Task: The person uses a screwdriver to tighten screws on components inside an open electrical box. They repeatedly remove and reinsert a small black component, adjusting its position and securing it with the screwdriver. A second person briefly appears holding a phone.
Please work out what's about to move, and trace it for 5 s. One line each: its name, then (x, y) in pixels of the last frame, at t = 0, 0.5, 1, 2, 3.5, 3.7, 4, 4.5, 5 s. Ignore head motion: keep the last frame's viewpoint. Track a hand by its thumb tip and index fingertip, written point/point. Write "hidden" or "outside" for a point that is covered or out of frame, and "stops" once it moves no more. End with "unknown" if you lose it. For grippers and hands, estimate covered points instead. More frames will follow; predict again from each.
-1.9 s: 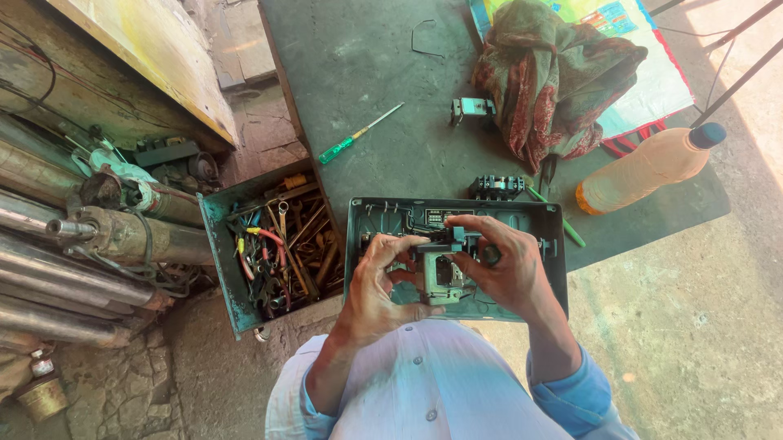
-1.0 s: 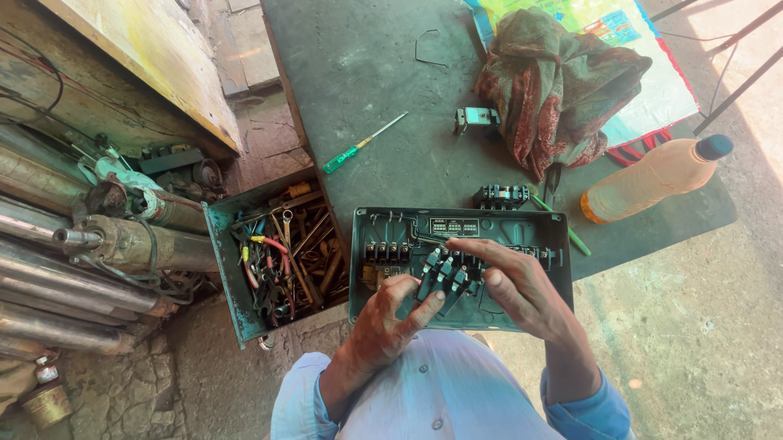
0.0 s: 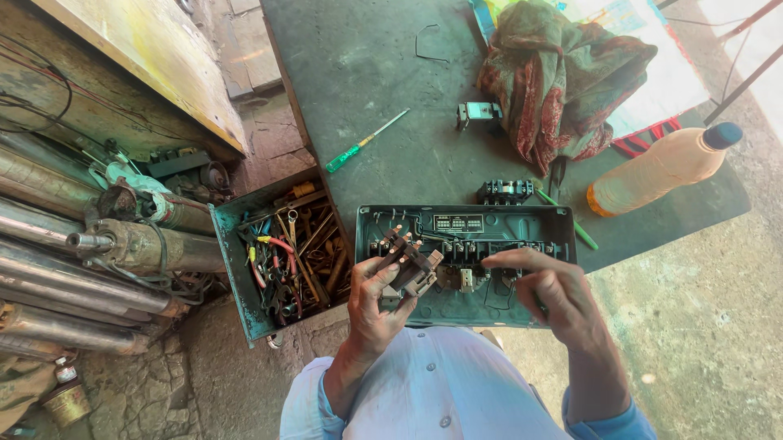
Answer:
black contactor assembly with metal frame: (409, 266) (455, 275) (460, 290) (463, 285) (467, 288) (469, 289) (468, 288) (469, 295) (466, 294)
large screwdriver with dark green handle: hidden (589, 291) (598, 298) (607, 296) (516, 277) (510, 282) (487, 275) (500, 289) (504, 282)
left hand: (418, 292)/(393, 268) (446, 314)/(448, 265) (461, 318)/(468, 263) (462, 311)/(468, 258) (471, 308)/(478, 269) (469, 312)/(475, 270) (470, 316)/(475, 272) (469, 322)/(471, 271) (467, 321)/(470, 268)
right hand: (546, 272)/(493, 259) (649, 266)/(564, 253) (685, 298)/(589, 284) (692, 291)/(598, 280) (541, 274)/(499, 263) (523, 279)/(486, 272) (488, 285)/(474, 255) (485, 301)/(489, 246) (489, 293)/(497, 244)

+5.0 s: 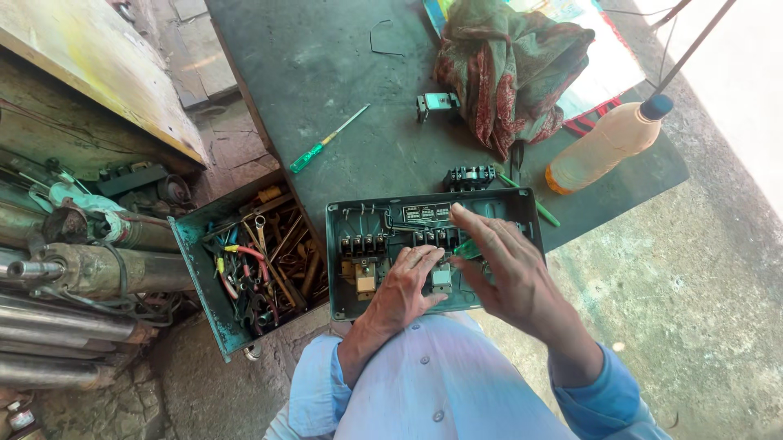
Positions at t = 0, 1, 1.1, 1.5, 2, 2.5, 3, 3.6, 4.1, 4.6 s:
black contactor assembly with metal frame: (440, 274) (439, 269) (440, 268) (441, 268) (442, 268) (441, 267) (443, 270) (432, 263) (439, 265) (439, 257)
left hand: (444, 300)/(441, 248) (444, 297)/(440, 245) (445, 296)/(440, 244) (442, 297)/(437, 241) (441, 296)/(436, 242) (442, 295)/(435, 243) (441, 295)/(431, 242) (440, 289)/(430, 241) (441, 295)/(427, 243) (443, 279)/(399, 219)
right hand: (456, 263)/(457, 213) (456, 269)/(453, 219) (452, 266)/(452, 210) (463, 259)/(465, 206) (453, 261)/(452, 215) (451, 265)/(449, 223) (460, 256)/(480, 267) (441, 271)/(460, 277) (454, 265)/(478, 266) (499, 225)/(491, 265)

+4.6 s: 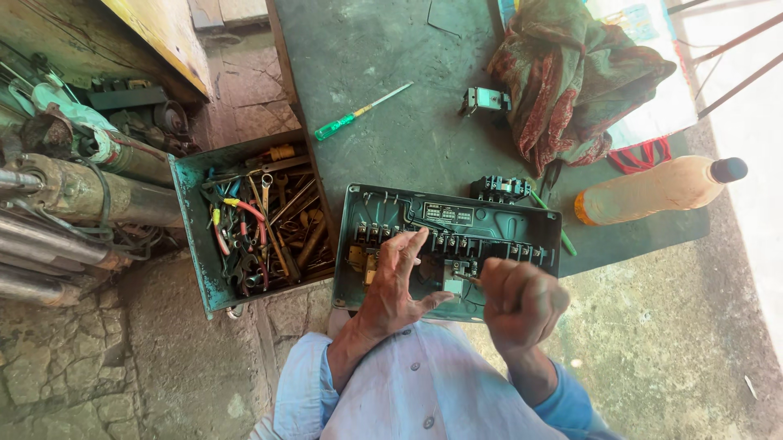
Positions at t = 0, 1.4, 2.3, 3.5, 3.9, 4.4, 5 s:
large screwdriver with dark green handle: (482, 281) hidden hidden hidden hidden (469, 271) (557, 308)
left hand: (453, 298)/(422, 228) (449, 284)/(458, 274) (442, 277)/(449, 263) (446, 286)/(458, 278) (446, 284)/(459, 277) (446, 287)/(458, 278) (452, 316)/(460, 260)
right hand: (539, 271)/(517, 306) (499, 281)/(505, 305) (480, 315)/(500, 314) (507, 295)/(503, 319) (514, 295)/(506, 317) (522, 294)/(499, 320) (609, 315)/(572, 335)

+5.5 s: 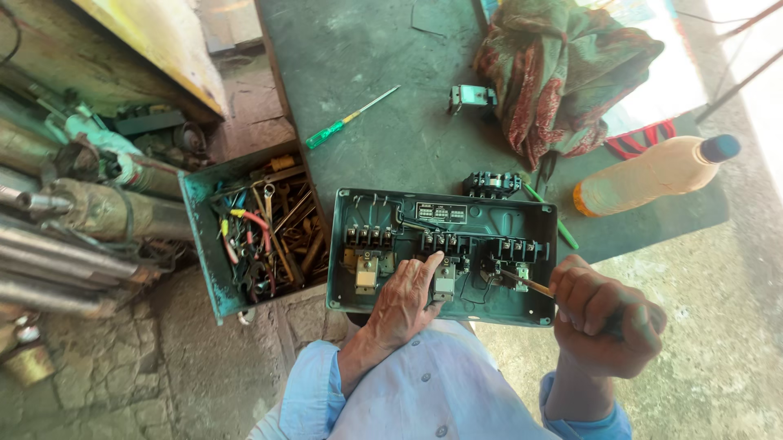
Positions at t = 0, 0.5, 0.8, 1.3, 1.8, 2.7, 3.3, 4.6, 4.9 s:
black contactor assembly with metal frame: (445, 277) (443, 278) (444, 278) (444, 281) (446, 281) (447, 285) (447, 278) (447, 281) (463, 297)
large screwdriver with dark green handle: (580, 308) (596, 306) (603, 309) (604, 312) (601, 317) (599, 333) (581, 319) (516, 304) (543, 316)
left hand: (441, 304)/(439, 250) (440, 303)/(429, 248) (441, 305)/(418, 246) (444, 304)/(434, 255) (442, 306)/(434, 253) (445, 307)/(436, 253) (443, 300)/(437, 251) (444, 308)/(439, 251) (466, 224)/(464, 193)
right hand: (637, 313)/(595, 331) (661, 314)/(616, 336) (669, 317)/(624, 340) (664, 316)/(613, 333) (662, 315)/(616, 332) (661, 330)/(609, 344) (633, 319)/(594, 340) (549, 298)/(521, 317) (572, 303)/(534, 324)

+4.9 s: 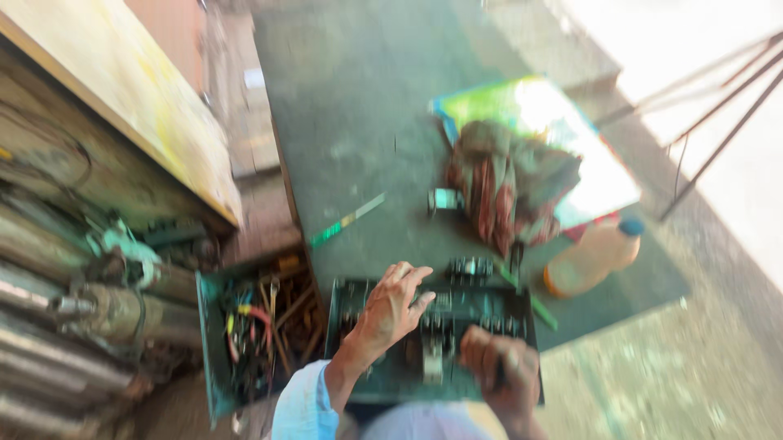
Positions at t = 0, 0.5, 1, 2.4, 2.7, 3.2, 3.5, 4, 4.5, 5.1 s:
black contactor assembly with metal frame: (445, 200) (452, 205) (435, 228) (406, 340) (411, 339) (415, 343) (416, 349) (428, 362) (442, 363) (443, 362)
large screwdriver with dark green handle: (497, 370) (494, 375) (492, 380) (469, 332) (475, 330) (474, 330) (471, 333) (479, 338) (490, 337) (489, 336)
left hand: (432, 296)/(427, 268) (434, 213)/(438, 202) (434, 243)/(421, 228) (383, 326)/(403, 314) (387, 327)/(410, 309) (391, 330)/(413, 316) (393, 334)/(415, 323) (419, 369)/(421, 325) (444, 400)/(432, 320) (446, 400)/(431, 317)
right hand: (516, 353)/(494, 382) (510, 369)/(492, 391) (504, 360)/(486, 386) (429, 328)/(431, 284) (433, 324)/(435, 286) (429, 327)/(434, 287) (431, 329)/(434, 297) (437, 339)/(441, 310) (448, 343)/(446, 309) (446, 341)/(446, 306)

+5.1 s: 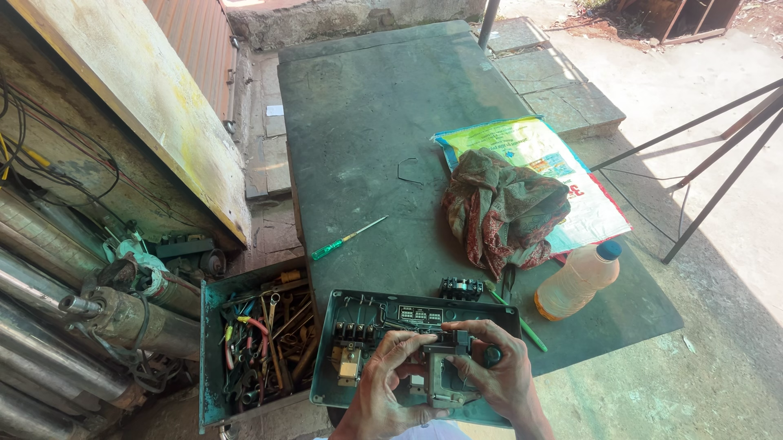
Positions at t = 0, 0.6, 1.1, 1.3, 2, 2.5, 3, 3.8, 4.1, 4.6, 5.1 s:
black contactor assembly with metal frame: (445, 373) (447, 379) (444, 371) (453, 369) (472, 371) (473, 373) (472, 374) (470, 361) (467, 364) (486, 365) (485, 363)
large screwdriver with dark green handle: (491, 357) (509, 366) (548, 365) (542, 372) (492, 388) (493, 389) (494, 389) (550, 390) (573, 394) (571, 384) (571, 384)
left hand: (447, 417)/(435, 335) (444, 425)/(431, 349) (444, 408)/(435, 344) (456, 404)/(445, 342) (470, 400)/(477, 340) (473, 401)/(482, 340) (473, 400)/(482, 342) (472, 386)/(475, 330) (467, 396)/(475, 345) (465, 403)/(489, 388) (474, 402)/(487, 381)
right hand: (449, 361)/(450, 326) (474, 356)/(473, 328) (515, 339)/(513, 329) (509, 351)/(504, 342) (470, 368)/(479, 362) (473, 371)/(482, 363) (475, 373)/(481, 364) (524, 361)/(528, 358) (546, 364)/(547, 365) (542, 360)/(542, 356) (541, 360)/(539, 358)

